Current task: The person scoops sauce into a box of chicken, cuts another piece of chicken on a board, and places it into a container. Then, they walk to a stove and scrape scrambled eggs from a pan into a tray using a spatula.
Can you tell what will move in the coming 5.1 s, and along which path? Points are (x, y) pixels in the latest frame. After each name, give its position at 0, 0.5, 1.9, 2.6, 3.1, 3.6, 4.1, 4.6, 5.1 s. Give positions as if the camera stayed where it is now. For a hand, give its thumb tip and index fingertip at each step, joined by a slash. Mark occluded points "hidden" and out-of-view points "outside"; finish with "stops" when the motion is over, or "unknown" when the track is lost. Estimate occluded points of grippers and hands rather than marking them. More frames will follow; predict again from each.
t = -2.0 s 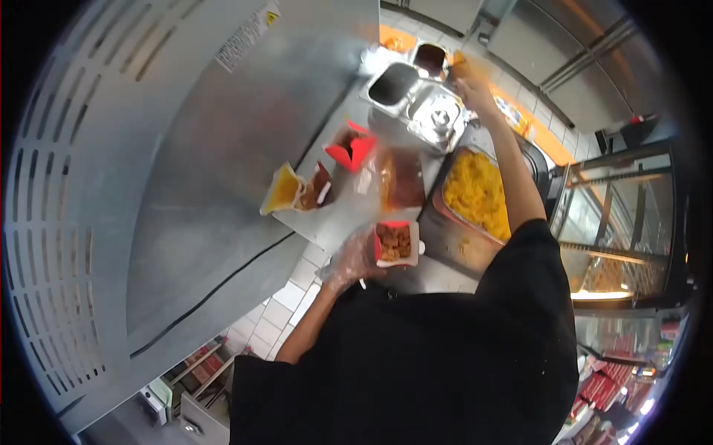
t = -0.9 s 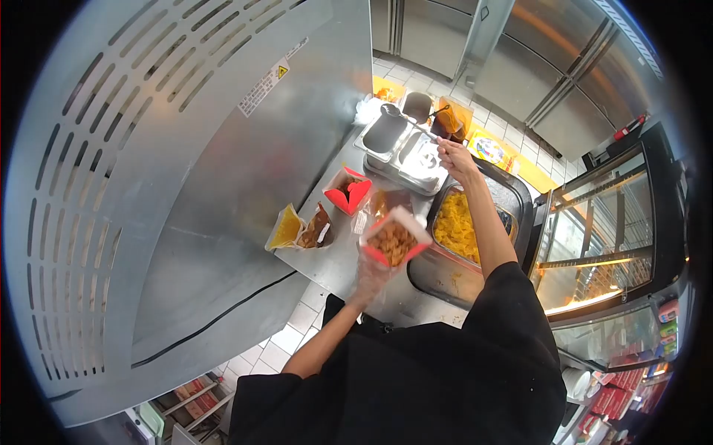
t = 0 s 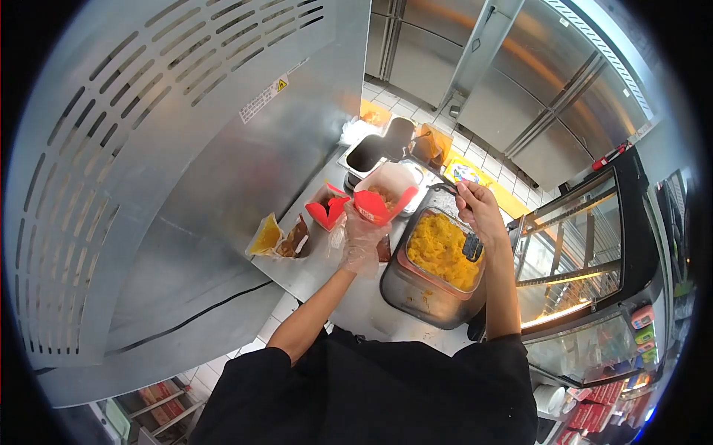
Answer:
large red and white chicken box: (384, 196) (380, 208) (377, 221) (378, 224) (375, 223) (374, 225) (371, 226) (370, 229) (380, 229)
black sauce ladle: (427, 169) (417, 197) (420, 209) (435, 211) (436, 214) (437, 214) (432, 227) (424, 244) (419, 247)
left hand: (391, 221)/(363, 200) (392, 232)/(362, 206) (392, 244)/(358, 209) (383, 252)/(351, 214) (384, 254)/(348, 213) (387, 256)/(351, 214) (384, 253)/(348, 218) (381, 250)/(341, 219) (385, 254)/(349, 216)
right hand: (461, 184)/(453, 190) (469, 206)/(465, 209) (490, 228)/(485, 224) (501, 238)/(495, 234) (500, 242)/(495, 239) (501, 243)/(496, 240) (496, 248)/(491, 245) (493, 259)/(485, 255) (482, 242)/(476, 237)

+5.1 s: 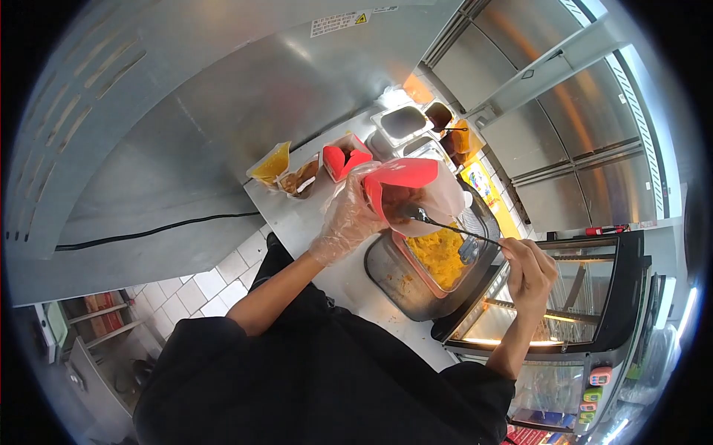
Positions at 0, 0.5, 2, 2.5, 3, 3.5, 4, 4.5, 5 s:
large red and white chicken box: (410, 197) (401, 188) (307, 250) (285, 244) (303, 235) (341, 216) (388, 176) (406, 167) (400, 178)
black sauce ladle: (451, 228) (462, 209) hidden (417, 135) (435, 131) (437, 135) (463, 117) (481, 157) (472, 187)
left hand: (405, 224)/(383, 171) (404, 217)/(375, 164) (329, 273)/(291, 224) (298, 266)/(264, 228) (317, 261)/(287, 220) (351, 248)/(329, 201) (389, 208)/(361, 169) (409, 201)/(381, 156) (409, 210)/(382, 159)
right hand: (512, 247)/(509, 240) (520, 239)/(519, 234) (409, 120)/(411, 123) (416, 126)/(415, 130) (457, 137)/(453, 144) (449, 156)/(449, 155) (480, 149)/(474, 148) (525, 188)/(513, 188) (527, 215)/(513, 215)

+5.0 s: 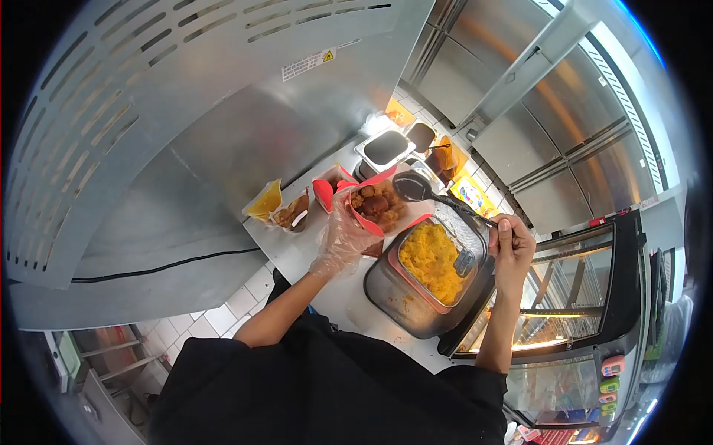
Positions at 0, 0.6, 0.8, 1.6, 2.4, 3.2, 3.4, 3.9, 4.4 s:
large red and white chicken box: (379, 202) (377, 209) (376, 208) (384, 202) (389, 210) (386, 217) (385, 222) (387, 226) (387, 228)
black sauce ladle: (446, 201) (445, 219) (446, 216) (453, 213) (449, 206) (434, 213) (420, 221) (411, 218) (403, 220)
left hand: (391, 232)/(360, 187) (388, 248)/(352, 187) (384, 244)/(350, 188) (386, 236)/(354, 189) (393, 256)/(367, 200) (384, 265)/(370, 195) (384, 269)/(373, 199) stops
right hand: (504, 219)/(491, 222) (515, 229)/(504, 229) (519, 229)/(508, 229) (525, 242)/(518, 237) (523, 245)/(515, 239) (523, 249)/(514, 243) (515, 252)/(504, 247) (513, 246)/(502, 242) (502, 245)/(497, 238)

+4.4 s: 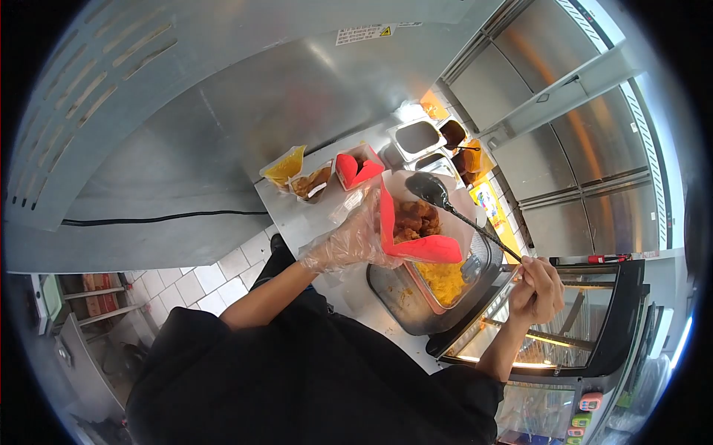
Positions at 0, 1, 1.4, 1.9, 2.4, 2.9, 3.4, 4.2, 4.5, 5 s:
large red and white chicken box: (420, 220) (417, 216) (418, 218) (396, 196) (320, 232) (260, 236) (255, 233) (261, 225) (268, 255) (264, 349)
small red chicken box: (359, 167) (359, 167) (359, 167) (359, 167) (359, 167) (359, 167) (360, 165) (380, 262) (299, 371) outside
black sauce ladle: (463, 219) (455, 220) (460, 221) (505, 193) (436, 148) (420, 140) (420, 140) hidden hidden hidden
left hand: (406, 266)/(411, 191) (400, 260)/(398, 182) (402, 259)/(399, 184) (395, 237)/(363, 180) (322, 246)/(304, 216) (282, 266)/(258, 236) (270, 260)/(250, 235) (263, 256)/(258, 229) (255, 267)/(263, 239) (237, 369)/(267, 347)
right hand: (531, 263)/(530, 256) (520, 259)/(521, 254) (522, 263)/(526, 256) (537, 228)/(525, 225) (450, 150)/(445, 156) (366, 194)/(370, 184) (342, 174)/(379, 166) (349, 248)/(407, 260) (297, 341)/(325, 364) (226, 419)/outside

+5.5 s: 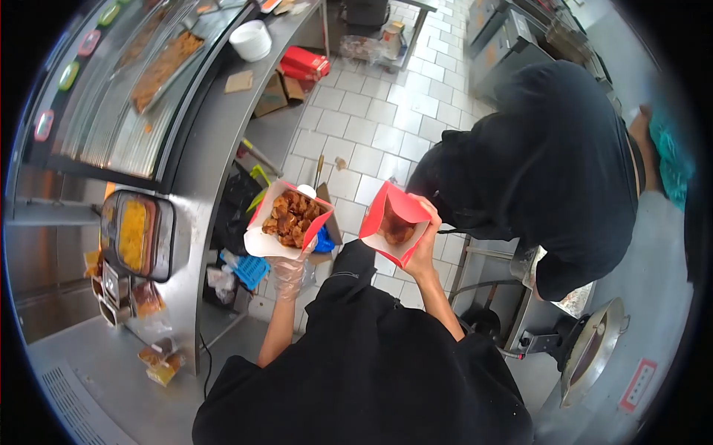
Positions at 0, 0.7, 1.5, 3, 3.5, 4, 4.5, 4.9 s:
large red and white chicken box: (287, 219) (386, 10) outside outside outside outside outside outside
small red chicken box: (394, 224) (449, 18) outside outside outside outside outside outside
left hand: (317, 238)/(287, 219) (392, 37)/(378, 19) outside outside outside outside outside outside
right hand: (377, 237)/(422, 203) (427, 43)/(459, 31) outside outside outside outside outside outside

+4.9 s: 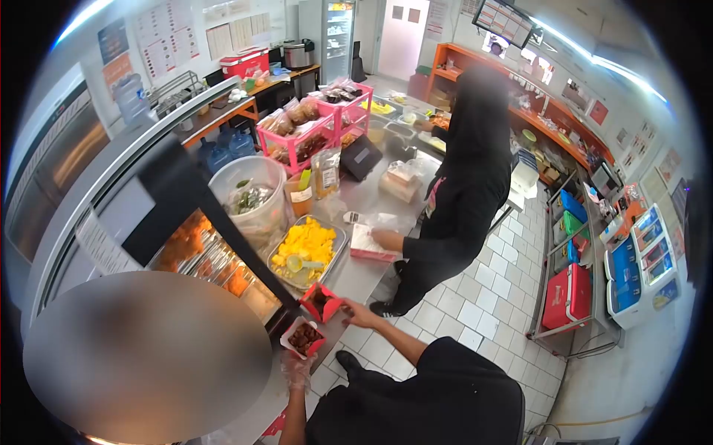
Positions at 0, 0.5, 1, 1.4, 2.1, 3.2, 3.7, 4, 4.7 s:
large red and white chicken box: (302, 338) (333, 299) stops
small red chicken box: (320, 303) (342, 268) stops
sliding glass warmer door: (187, 335) (187, 335) (187, 335) (187, 335) (169, 367) (161, 371) (135, 412) (129, 405) (129, 405)
sliding glass warmer door: (217, 267) (217, 267) (217, 267) (217, 267) (217, 267) (217, 267) (217, 267) (210, 300) (176, 344)
left hand: (316, 354)/(301, 341) (328, 335)/(312, 323) (291, 403)/(296, 407) (271, 440)/(282, 444) (113, 444)/(110, 444) (98, 418)/(93, 414) (104, 444)/(99, 444) outside outside/(157, 442)
right hand: (342, 322)/(337, 300) (369, 284)/(368, 275) (294, 346)/(299, 348) (202, 344)/(202, 346) (215, 374)/(209, 346) (216, 353)/(215, 331) (194, 392)/(181, 375) (238, 313)/(254, 286) (213, 350)/(223, 323)

